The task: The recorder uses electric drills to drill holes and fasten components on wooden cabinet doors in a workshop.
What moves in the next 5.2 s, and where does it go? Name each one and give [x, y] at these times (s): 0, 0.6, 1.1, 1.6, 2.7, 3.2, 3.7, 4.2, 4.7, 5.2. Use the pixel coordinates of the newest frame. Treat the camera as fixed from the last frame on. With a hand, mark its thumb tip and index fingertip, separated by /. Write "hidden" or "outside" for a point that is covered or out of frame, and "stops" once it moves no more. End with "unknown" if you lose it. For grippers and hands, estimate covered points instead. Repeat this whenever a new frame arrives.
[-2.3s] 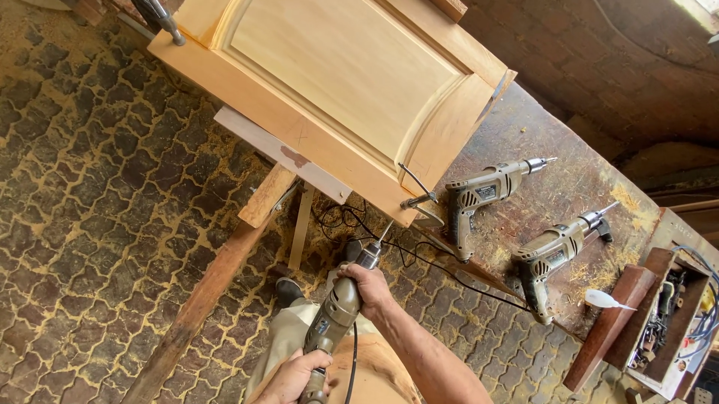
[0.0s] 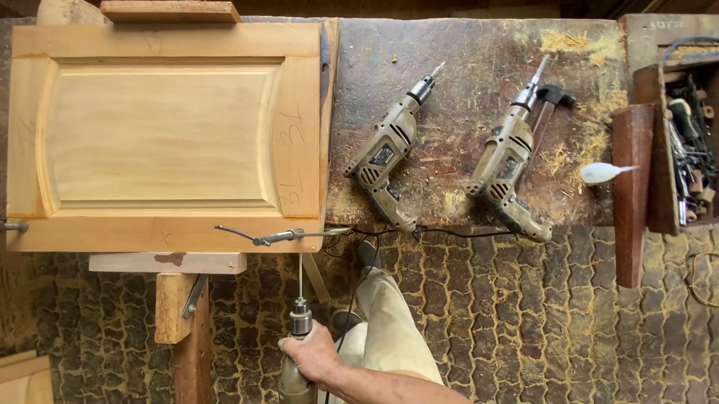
tan electric drill with long twist bit: [297, 373] [333, 364] [456, 273] [470, 214] [439, 223] [439, 223] hidden hidden hidden hidden
right hand: [282, 343]/[294, 339] [315, 367]/[323, 355] [452, 287]/[459, 239] [487, 257]/[477, 216] [514, 235]/[512, 224] [452, 256]/[447, 242] [321, 170]/[305, 152] outside outside outside

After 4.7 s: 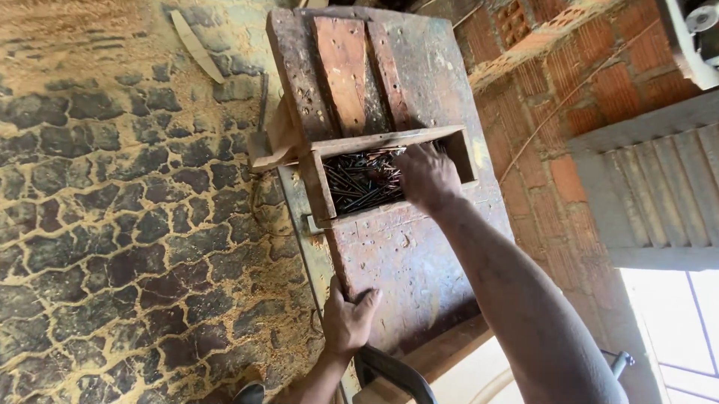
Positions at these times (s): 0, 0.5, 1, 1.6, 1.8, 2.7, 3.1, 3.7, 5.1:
left hand: [376, 290]/[330, 279] [373, 293]/[336, 281] [376, 292]/[331, 281] [375, 290]/[343, 284] [371, 286]/[345, 278] [376, 295]/[343, 284] [380, 296]/[347, 283] [381, 295]/[355, 285] outside
right hand: [405, 173]/[397, 167] [398, 177]/[398, 170] [397, 184]/[389, 179] [408, 187]/[407, 180] [435, 195]/[440, 196] [426, 188]/[432, 185] [345, 192]/[347, 182] [344, 201]/[358, 190] outside

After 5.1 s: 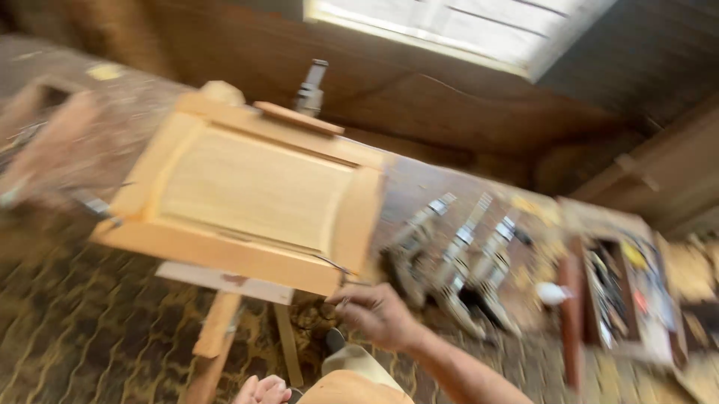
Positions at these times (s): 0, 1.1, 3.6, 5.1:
tan electric drill with screwdriver bit: [489, 273] [489, 273] outside outside
long dark screw: hidden hidden [379, 372] [341, 308]
left hand: [276, 382]/[254, 379] [461, 325]/[450, 329] unknown
right hand: [341, 311]/[330, 306] [539, 381]/[527, 370] [380, 370]/[369, 365] [314, 398]/[304, 400]

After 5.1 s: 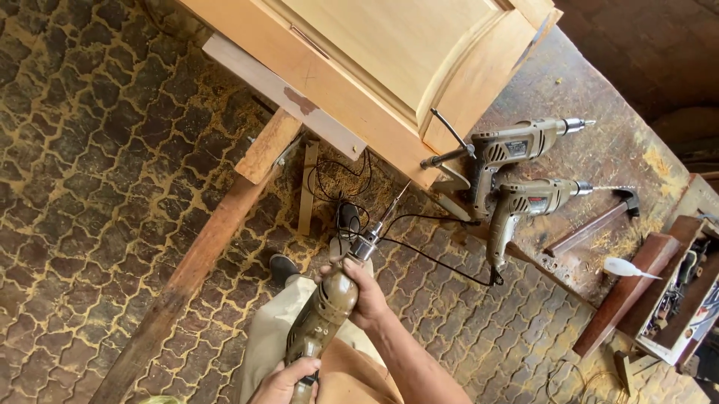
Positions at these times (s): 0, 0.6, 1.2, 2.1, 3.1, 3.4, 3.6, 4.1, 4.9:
tan electric drill with screwdriver bit: [320, 320] [323, 306] [327, 298] [331, 290] [335, 287] [340, 281] [329, 286] [291, 248] [299, 14]
left hand: [313, 362]/[313, 369] [303, 355]/[306, 348] [310, 352]/[314, 343] [314, 347]/[318, 326] [317, 343]/[321, 343] [327, 325]/[329, 327] unknown
right hand: [345, 261]/[332, 259] [337, 256]/[334, 254] [338, 251]/[336, 251] [342, 246]/[341, 246] [348, 243]/[346, 243] [355, 234]/[351, 235] [345, 235]/[343, 239] [325, 231]/[328, 192] [487, 238]/[503, 236]

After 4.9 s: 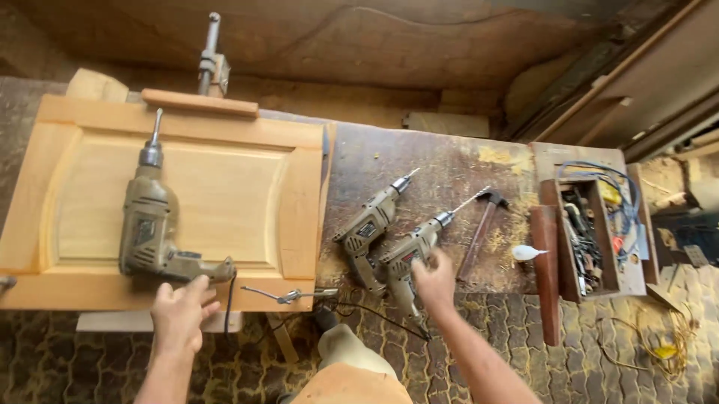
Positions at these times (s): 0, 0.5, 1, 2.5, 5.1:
tan electric drill with short countersink bit: [367, 228] [365, 216] [329, 311] outside outside
left hand: [201, 281]/[187, 282] outside outside outside outside
right hand: [417, 262]/[433, 251] [391, 166]/[395, 175] [437, 220]/[437, 212] outside outside

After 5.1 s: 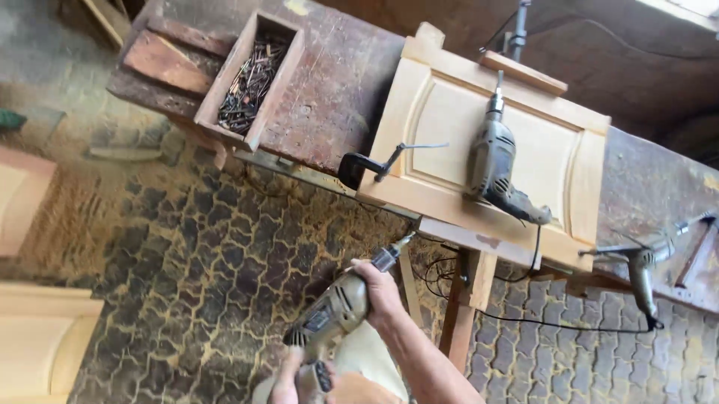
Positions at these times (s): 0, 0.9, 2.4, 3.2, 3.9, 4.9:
tan electric drill with short countersink bit: [334, 311] [339, 301] [339, 297] [347, 306] [348, 300] [353, 290]
left hand: [297, 353]/[328, 367] [339, 340]/[338, 349] [344, 337]/[345, 340] [356, 342]/[351, 346] [356, 336]/[357, 335] [361, 330]/[364, 330]
right hand: [357, 265]/[354, 266] [339, 250]/[340, 255] [336, 244]/[333, 253] [349, 257]/[344, 262] [351, 312]/[338, 321] [344, 311]/[338, 319]

